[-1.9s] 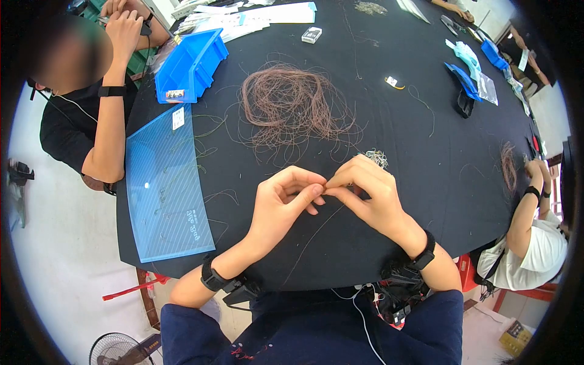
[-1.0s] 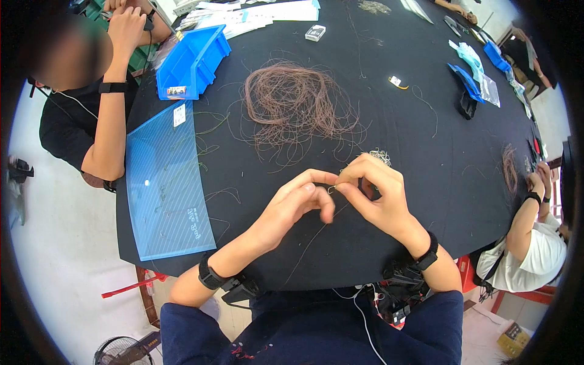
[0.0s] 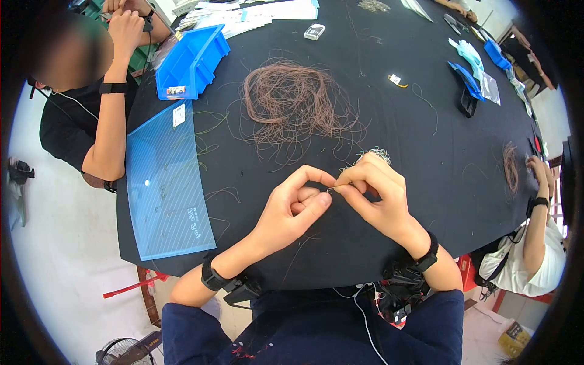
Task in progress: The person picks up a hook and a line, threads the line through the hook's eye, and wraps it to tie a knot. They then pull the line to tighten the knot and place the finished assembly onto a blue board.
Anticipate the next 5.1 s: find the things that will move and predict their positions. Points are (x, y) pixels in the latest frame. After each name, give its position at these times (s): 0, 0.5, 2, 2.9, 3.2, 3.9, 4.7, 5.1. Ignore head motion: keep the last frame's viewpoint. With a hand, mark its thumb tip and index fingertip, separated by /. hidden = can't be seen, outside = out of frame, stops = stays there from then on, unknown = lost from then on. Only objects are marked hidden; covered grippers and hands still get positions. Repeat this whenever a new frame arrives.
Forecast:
small metal fishing hook: (329, 190) (330, 191) (326, 192) (318, 184) (303, 170) (317, 182) (329, 201) (330, 202)
thin brown fishing line strand: (302, 246) (300, 244) (299, 249) (341, 174) (324, 179) (332, 211) stops
left hand: (327, 197)/(330, 184) (322, 192)/(321, 186) (317, 196)/(317, 186) (308, 185)/(307, 178) (293, 172)/(290, 167) (306, 185)/(306, 179) (316, 204)/(317, 200) (318, 204)/(319, 203)
right hand: (340, 188)/(343, 181) (336, 194)/(339, 187) (316, 233)/(295, 194) (402, 122)/(388, 105) (408, 120)/(396, 104) (355, 167)/(351, 159) (350, 188)/(350, 181) (347, 190)/(347, 179)

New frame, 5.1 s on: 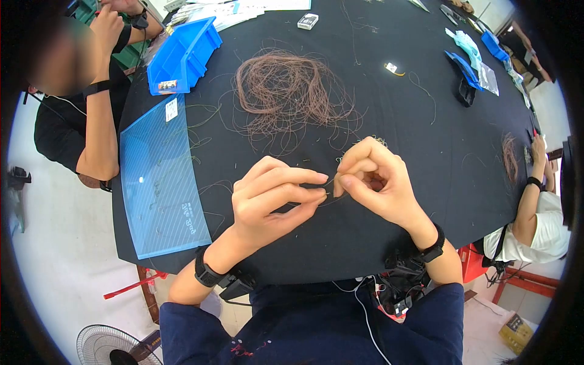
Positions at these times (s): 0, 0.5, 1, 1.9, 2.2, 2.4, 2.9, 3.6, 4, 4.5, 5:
small metal fishing hook: (327, 193) (327, 193) (321, 190) (317, 182) (311, 172) (315, 185) (322, 186) (308, 170) (319, 182) (321, 190) (315, 176)
thin brown fishing line strand: (328, 203) (327, 205) (322, 204) (314, 190) (313, 193) (322, 186) (315, 200) (328, 182) (338, 175) (318, 201) (315, 197)
left hand: (314, 195)/(315, 195) (314, 194)/(315, 195) (311, 194)/(309, 190) (306, 188)/(304, 185) (300, 176)/(302, 173) (304, 189)/(303, 184) (314, 190)/(311, 185) (297, 176)/(298, 172) (307, 187)/(308, 186) (307, 193)/(307, 190) (304, 180)/(304, 178)
right hand: (344, 180)/(344, 168) (342, 184)/(342, 174) (325, 195)/(327, 188) (322, 205)/(324, 201) (326, 216)/(325, 212) (332, 186)/(333, 182) (319, 217)/(317, 215) (346, 198)/(348, 191) (363, 157)/(365, 149) (323, 217)/(324, 212) (327, 225)/(322, 221)

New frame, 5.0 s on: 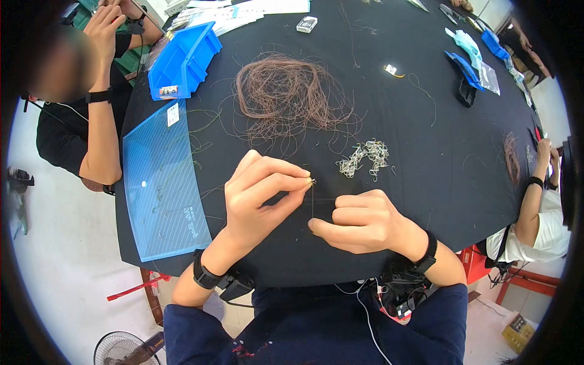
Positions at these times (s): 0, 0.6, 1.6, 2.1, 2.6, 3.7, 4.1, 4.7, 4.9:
small metal fishing hook: (313, 181) (337, 230) (334, 214) (327, 214) (325, 199) (325, 199) (344, 238) (318, 192) (328, 202)
thin brown fishing line strand: (313, 202) (333, 199) (326, 189) (324, 207) (322, 211) (323, 211) (335, 205) (315, 210) (333, 197)
left hand: (303, 185)/(302, 183) (322, 226)/(323, 227) (320, 214)/(321, 213) (315, 212)/(317, 214) (311, 203)/(309, 203) (309, 200)/(306, 203) (329, 236)/(325, 235) (303, 192)/(302, 193) (314, 203)/(308, 204)
right hand: (325, 229)/(320, 225) (335, 182)/(334, 173) (347, 196)/(342, 189) (326, 213)/(322, 209) (330, 231)/(328, 230) (332, 233)/(329, 232) (337, 194)/(335, 186) (327, 236)/(325, 232) (334, 230)/(330, 228)

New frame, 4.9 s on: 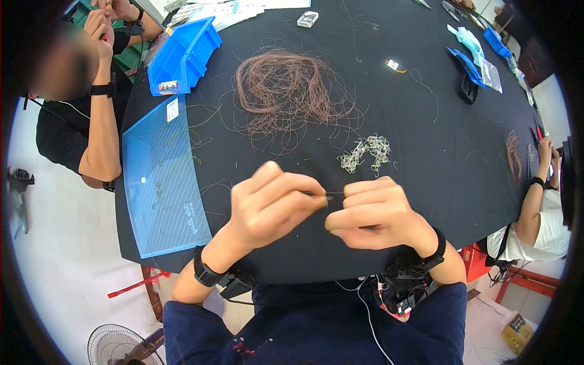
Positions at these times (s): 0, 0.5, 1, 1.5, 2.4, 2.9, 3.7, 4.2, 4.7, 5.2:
small metal fishing hook: (329, 198) (340, 227) (324, 192) (342, 224) (256, 139) (269, 150) (337, 260) (321, 206) stops
thin brown fishing line strand: (334, 193) (329, 204) (322, 205) (336, 196) (282, 167) (288, 172) (337, 206) (325, 192) (323, 201) (323, 200)
left hand: (314, 199)/(309, 200) (327, 222)/(322, 221) (308, 191)/(304, 193) (328, 220)/(320, 221) (241, 134)/(252, 134) (257, 145)/(259, 148) (329, 262)/(328, 259) (311, 205)/(311, 201) (311, 206)/(314, 200) (315, 204)/(316, 198)
right hand: (335, 227)/(331, 224) (330, 201)/(326, 193) (326, 228)/(324, 225) (340, 183)/(339, 179) (314, 219)/(304, 191) (322, 199)/(309, 194) (341, 174)/(335, 168) (353, 156)/(342, 155) (332, 204)/(322, 206) (328, 206)/(330, 205)

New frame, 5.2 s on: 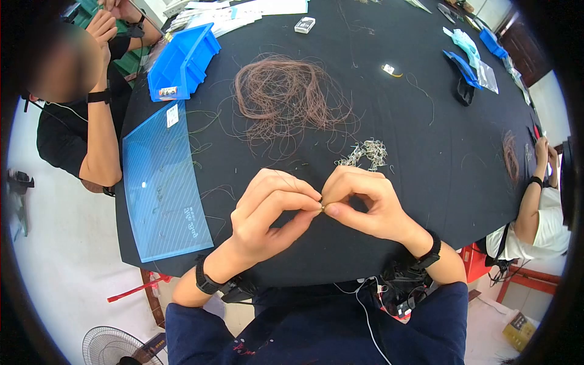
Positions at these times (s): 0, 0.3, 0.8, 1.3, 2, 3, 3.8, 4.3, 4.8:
small metal fishing hook: (323, 208) (324, 206) (327, 206) (350, 182) (483, 108) (333, 246) (311, 239) (325, 222) (327, 210)
thin brown fishing line strand: (321, 203) (322, 204) (322, 206) (301, 165) (326, 88) (321, 253) (298, 188) (302, 190) (312, 232)
left hand: (313, 207)/(314, 202) (313, 206)/(314, 201) (312, 203)/(310, 201) (242, 149)/(244, 148) (159, 122)/(166, 114) (315, 250)/(315, 242) (307, 245)/(299, 234) (320, 226)/(314, 219) (311, 213)/(316, 209)
right hand: (326, 209)/(328, 208) (330, 206)/(329, 202) (333, 206)/(332, 201) (353, 184)/(356, 180) (490, 113)/(486, 106) (337, 250)/(332, 239) (326, 206)/(329, 200) (330, 224)/(328, 216) (335, 216)/(335, 210)

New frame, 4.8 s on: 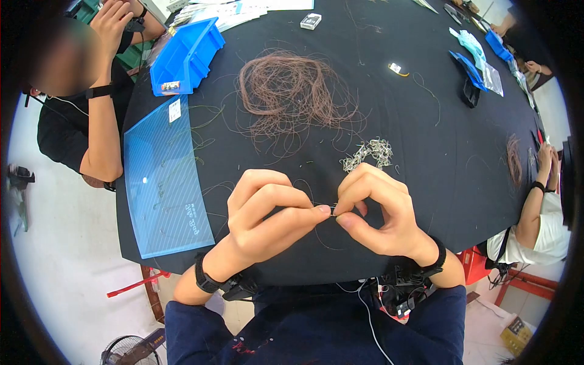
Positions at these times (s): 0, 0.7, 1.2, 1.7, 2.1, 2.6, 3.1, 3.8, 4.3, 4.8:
thin brown fishing line strand: (318, 233) (324, 243) (326, 244) (326, 243) stops
left hand: (317, 213)/(323, 209) (323, 210)/(312, 216) (321, 211)/(308, 229) (318, 216)/(306, 227) (311, 207)/(299, 225) (312, 206)/(297, 225) (319, 202)/(318, 195) (315, 206)/(318, 201) (315, 210)/(317, 203) (313, 209)/(320, 208)
right hand: (341, 217)/(342, 211) (340, 212)/(344, 205) (338, 214)/(345, 208) (337, 211)/(343, 206) (337, 211)/(344, 204) stops

